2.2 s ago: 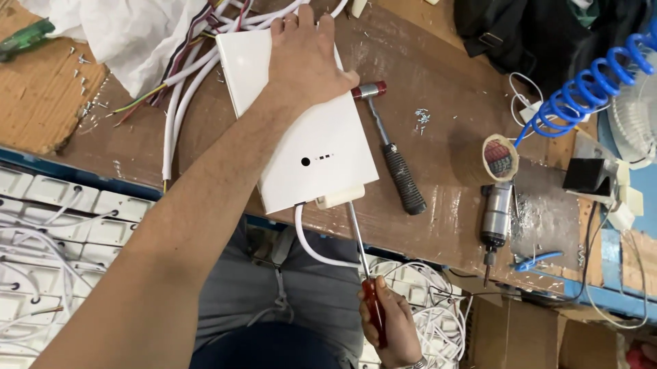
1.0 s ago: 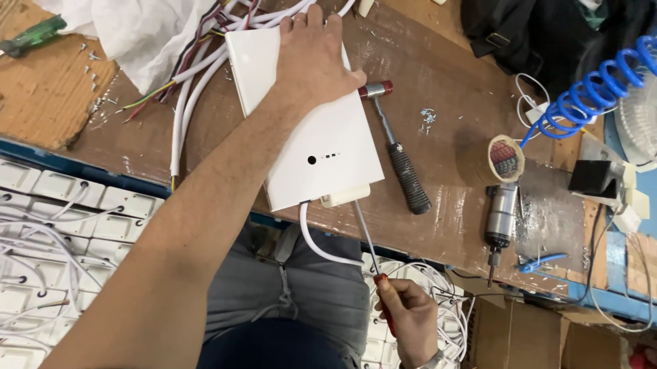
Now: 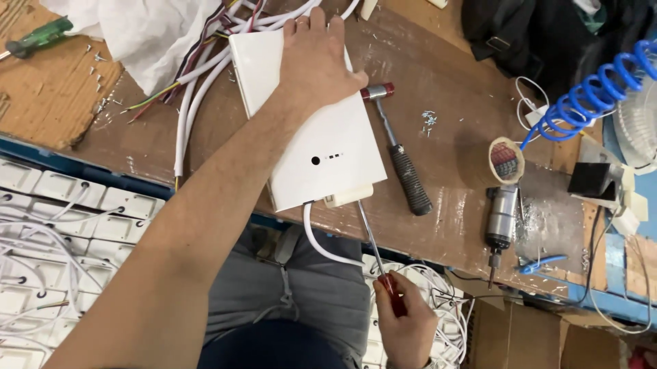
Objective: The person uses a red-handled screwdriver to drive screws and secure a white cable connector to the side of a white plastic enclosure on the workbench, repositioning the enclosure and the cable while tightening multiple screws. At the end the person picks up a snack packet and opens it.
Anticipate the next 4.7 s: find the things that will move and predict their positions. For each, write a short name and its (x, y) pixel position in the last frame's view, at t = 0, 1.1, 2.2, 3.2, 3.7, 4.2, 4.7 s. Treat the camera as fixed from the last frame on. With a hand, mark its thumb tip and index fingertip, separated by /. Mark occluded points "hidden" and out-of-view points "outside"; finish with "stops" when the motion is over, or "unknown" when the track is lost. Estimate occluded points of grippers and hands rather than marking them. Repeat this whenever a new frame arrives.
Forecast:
white plastic enclosure with cable: (308, 120) (309, 116) (314, 115) (349, 124) (349, 118) (342, 118) (338, 132)
red-handled screwdriver: (380, 266) (369, 285) (363, 283) (475, 228) stops
left hand: (358, 71)/(332, 24) (358, 62)/(333, 19) (365, 65)/(338, 19) (319, 166)/(313, 134) (301, 276)/(306, 264) (310, 257)/(321, 258) (278, 235)/(298, 244)
right hand: (375, 288)/(390, 276) (372, 319)/(376, 299) (385, 301)/(356, 305) (442, 237)/(456, 230) (349, 244)/(345, 255) (337, 228)/(338, 254) (323, 250)/(307, 252)

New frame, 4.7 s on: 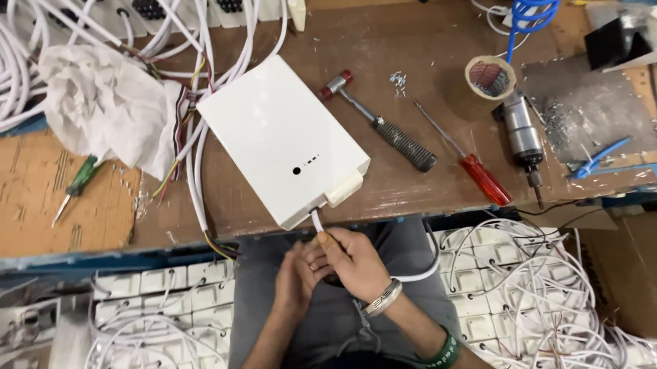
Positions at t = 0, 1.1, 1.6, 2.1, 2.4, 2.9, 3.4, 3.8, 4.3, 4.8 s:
white plastic enclosure with cable: (283, 141) (323, 226) (348, 265) (399, 243) (549, 273) (552, 344) (546, 289) (580, 306) (585, 282) (549, 292)
left hand: (299, 249)/(320, 249) (293, 254)/(302, 241) (346, 332)/(319, 278) (374, 322)/(358, 271) (468, 318)/(477, 257) (502, 284)/(489, 291) (471, 248)/(456, 276) (474, 255)/(458, 264) (472, 253)/(463, 260) (475, 253)/(468, 260)
right hand: (322, 241)/(312, 250) outside/(362, 355) (374, 351)/(367, 344) (405, 356)/(398, 347) outside outside outside outside outside outside

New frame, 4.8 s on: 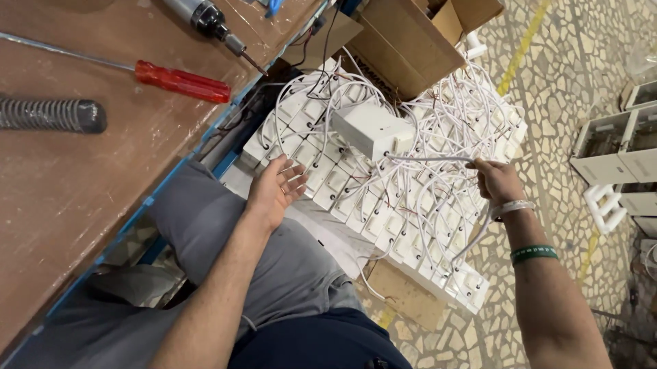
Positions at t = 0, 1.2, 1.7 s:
white plastic enclosure with cable: (372, 130) (362, 154) hidden
left hand: (282, 154)/(288, 163) (166, 232)/(188, 216) (112, 231)/(124, 211)
right hand: (478, 158)/(471, 165) (317, 173)/(308, 164) (24, 349)/(7, 336)

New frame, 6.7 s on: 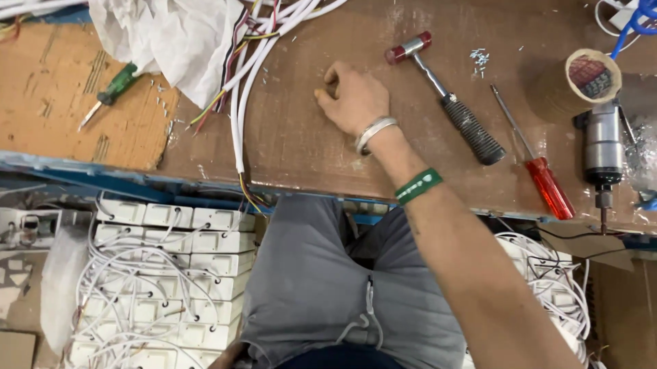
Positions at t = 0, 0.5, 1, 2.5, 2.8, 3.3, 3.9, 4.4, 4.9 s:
colourful snack packet: hidden (213, 366) (124, 309) (243, 321) (246, 315) (201, 309) (82, 284) (67, 292) (87, 301)
right hand: (323, 96)/(331, 84) (319, 95)/(335, 79) (302, 98)/(315, 80) (323, 127)/(328, 103) (335, 122)/(339, 104) (308, 133)/(314, 105) (99, 290)/(121, 282) (79, 327)/(103, 317) (114, 313)/(107, 305)

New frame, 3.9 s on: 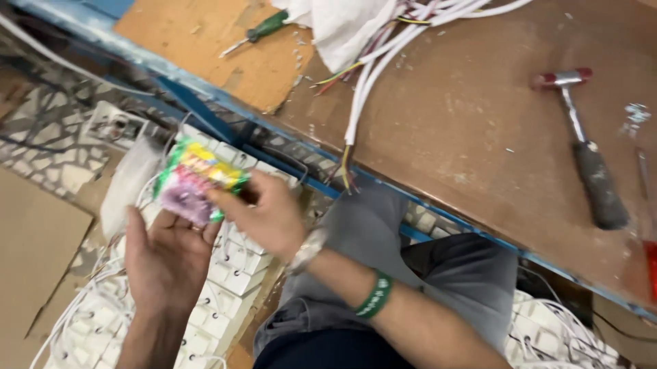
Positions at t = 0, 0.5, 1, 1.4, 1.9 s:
colourful snack packet: (198, 182) (189, 184) (195, 199) (184, 188) (218, 171)
left hand: (123, 210)/(180, 189) (172, 185)/(204, 171) (180, 184)/(200, 168) (194, 200)/(202, 183) (212, 164)/(219, 155)
right hand: (211, 194)/(225, 195) (189, 218)/(208, 219) (211, 220)/(209, 210) (216, 220)/(214, 219) (241, 201)/(241, 200)

